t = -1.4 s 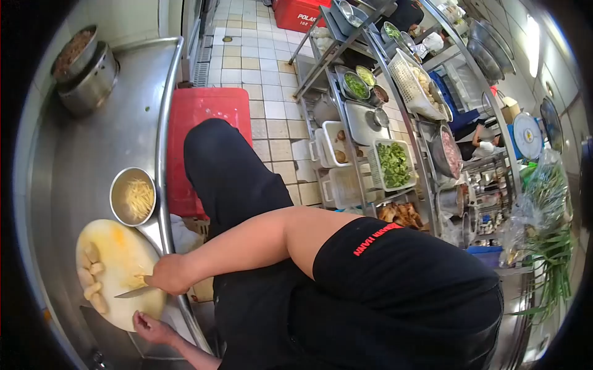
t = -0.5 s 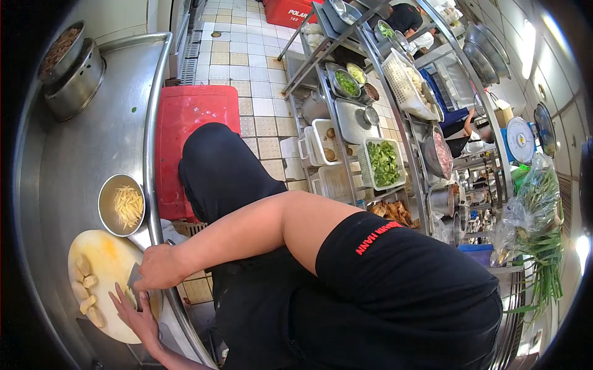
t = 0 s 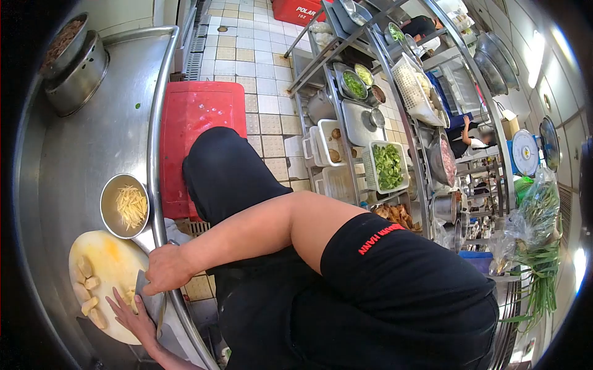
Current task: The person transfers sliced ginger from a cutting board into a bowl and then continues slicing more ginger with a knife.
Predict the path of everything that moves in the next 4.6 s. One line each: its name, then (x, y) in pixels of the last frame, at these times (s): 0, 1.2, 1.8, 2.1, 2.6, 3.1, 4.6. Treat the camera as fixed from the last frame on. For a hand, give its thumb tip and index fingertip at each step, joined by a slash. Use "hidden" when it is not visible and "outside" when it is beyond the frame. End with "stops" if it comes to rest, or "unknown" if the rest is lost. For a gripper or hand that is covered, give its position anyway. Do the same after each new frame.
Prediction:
steel cleaver with wooden handle: (143, 285) (149, 294) (126, 252) (149, 246) (152, 257) (161, 290) (116, 153)
pile of julienned ginger: (129, 296) (129, 296) (129, 296) (138, 300) (139, 293) (133, 293) (125, 214)
left hand: (134, 296)/(113, 289) (128, 297)/(109, 290) (137, 302)/(124, 306) (132, 289)/(113, 291) (144, 283)/(118, 283) (130, 288)/(119, 287) (104, 253)/(90, 245)
right hand: (165, 288)/(160, 286) (168, 272)/(161, 269) (154, 251)/(157, 245) (169, 246)/(178, 243) (172, 259)/(175, 251) (168, 295)/(170, 285) (130, 162)/(135, 160)

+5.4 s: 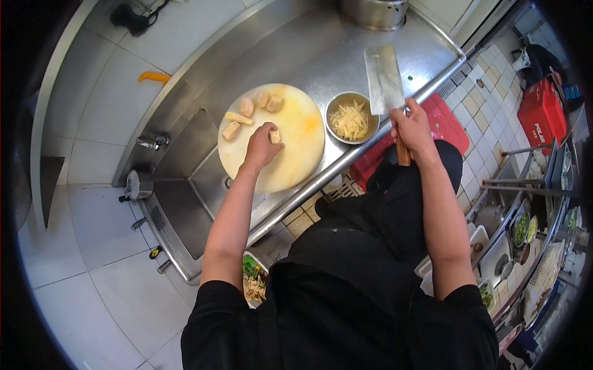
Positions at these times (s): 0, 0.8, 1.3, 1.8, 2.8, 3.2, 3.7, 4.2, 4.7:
steel cleaver with wooden handle: (386, 89) (302, 174) (315, 168) (306, 179) (286, 184) (278, 180) (269, 170) (319, 152) (330, 163)
peeled ginger chunk: (274, 137) (284, 173) (282, 174) (275, 180) (269, 185) (268, 186) (273, 181) (268, 174) (269, 168)
left hand: (282, 149)/(276, 132) (291, 179)/(279, 168) (290, 179)/(274, 161) (279, 188)/(268, 171) (279, 187)/(268, 173) (278, 186)/(268, 173) (280, 186)/(270, 175) (276, 180)/(262, 165) (270, 178)/(268, 158)
right hand: (390, 109)/(393, 108) (332, 201)/(327, 187) (339, 195)/(337, 182) (336, 203)/(331, 192) (322, 209)/(317, 199) (311, 204)/(309, 197) (298, 189)/(295, 181) (343, 177)/(344, 169) (350, 185)/(352, 179)

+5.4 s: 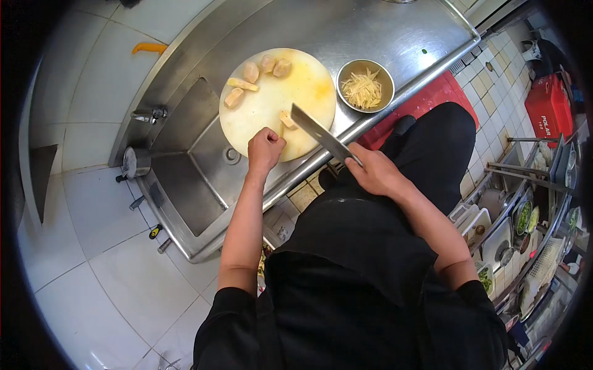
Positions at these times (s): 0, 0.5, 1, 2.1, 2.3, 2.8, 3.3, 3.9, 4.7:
steel cleaver with wooden handle: (326, 139) (317, 142) (301, 138) (296, 137) (303, 142) (293, 137) (300, 142) (293, 139) (301, 144)
thin ginger slices: (281, 132) (288, 145) (294, 146) (291, 146) (290, 142) (291, 143) (288, 144) stops
left hand: (283, 140)/(277, 141) (288, 151)/(282, 148) (294, 148)/(291, 142) (293, 143)/(291, 141) stops
right hand: (351, 162)/(353, 156) (342, 164)/(345, 157) (332, 158)/(334, 152) (327, 157)/(328, 149) (335, 164)/(334, 156) (325, 157)/(325, 149) (330, 164)/(330, 157) (325, 158)/(324, 149) (331, 164)/(331, 158)

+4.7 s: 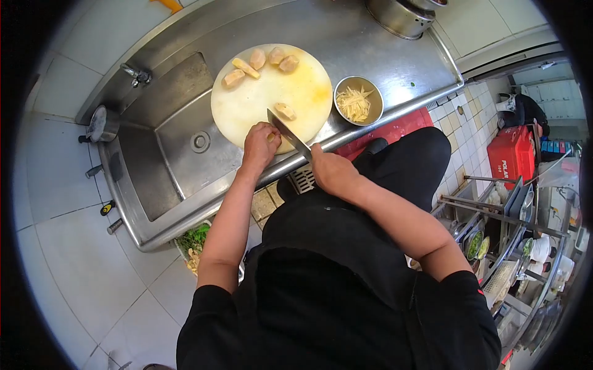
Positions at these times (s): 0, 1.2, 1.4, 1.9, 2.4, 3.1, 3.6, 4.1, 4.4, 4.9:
steel cleaver with wooden handle: (294, 139) (313, 161) (326, 170) (338, 172) (359, 199) (399, 149) (404, 130) (325, 126) (307, 124) (309, 133)
peeled ginger chunk: (285, 111) (285, 111) (285, 111) (285, 111) (285, 111) (285, 111) (285, 111) (289, 129) (283, 131) (281, 135)
thin ginger slices: (273, 138) (285, 134) (287, 133) (287, 143) (324, 128) (385, 108) hidden hidden hidden hidden
left hand: (278, 137)/(277, 133) (285, 133)/(289, 122) (285, 139)/(284, 131) (286, 141)/(285, 133) (290, 136)/(284, 131) (397, 112)/(399, 106) (306, 77)/(305, 69) (291, 135)/(288, 123) stops
right hand: (319, 163)/(320, 158) (345, 184)/(348, 170) (355, 196)/(360, 182) (341, 205)/(355, 208) (352, 232)/(360, 238) (398, 176)/(397, 178) (407, 150)/(407, 153) (347, 148)/(344, 141) (337, 155)/(335, 145) (338, 170)/(337, 157)

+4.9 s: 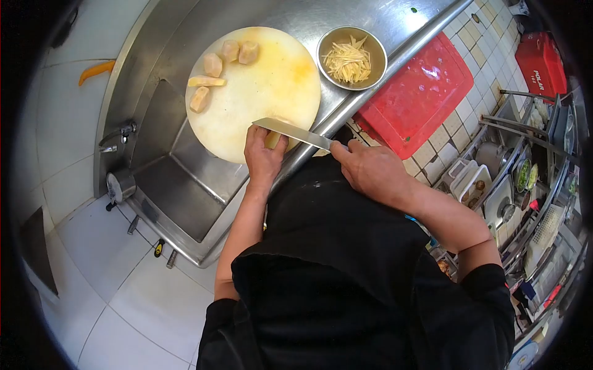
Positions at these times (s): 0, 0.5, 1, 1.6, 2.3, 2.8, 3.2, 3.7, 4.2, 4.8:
steel cleaver with wooden handle: (298, 134) (291, 129) (282, 121) (294, 132) (290, 130) (288, 126) (286, 121) (294, 130) (285, 122) (294, 130)
right hand: (346, 165)/(341, 150) (339, 155)/(335, 146) (328, 148)/(325, 136) (341, 159)/(338, 149) (340, 157)/(337, 148) (334, 152)/(331, 141) (330, 146)/(329, 136) (342, 156)/(340, 145) (325, 141)/(325, 133) (345, 155)/(341, 143)

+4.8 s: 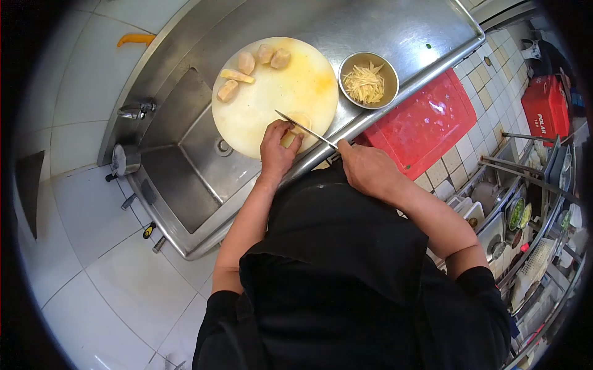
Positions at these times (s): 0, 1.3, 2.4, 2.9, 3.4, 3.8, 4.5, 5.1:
steel cleaver with wooden handle: (310, 132) (307, 131) (301, 128) (304, 128) (302, 130) (298, 125) stops
right hand: (352, 161)/(349, 150) (345, 156)/(347, 150) (341, 152)/(337, 144) (338, 150)/(341, 143) (341, 154)/(339, 146) (334, 147)/(333, 139) (331, 145)/(329, 136) (334, 148)/(333, 141)

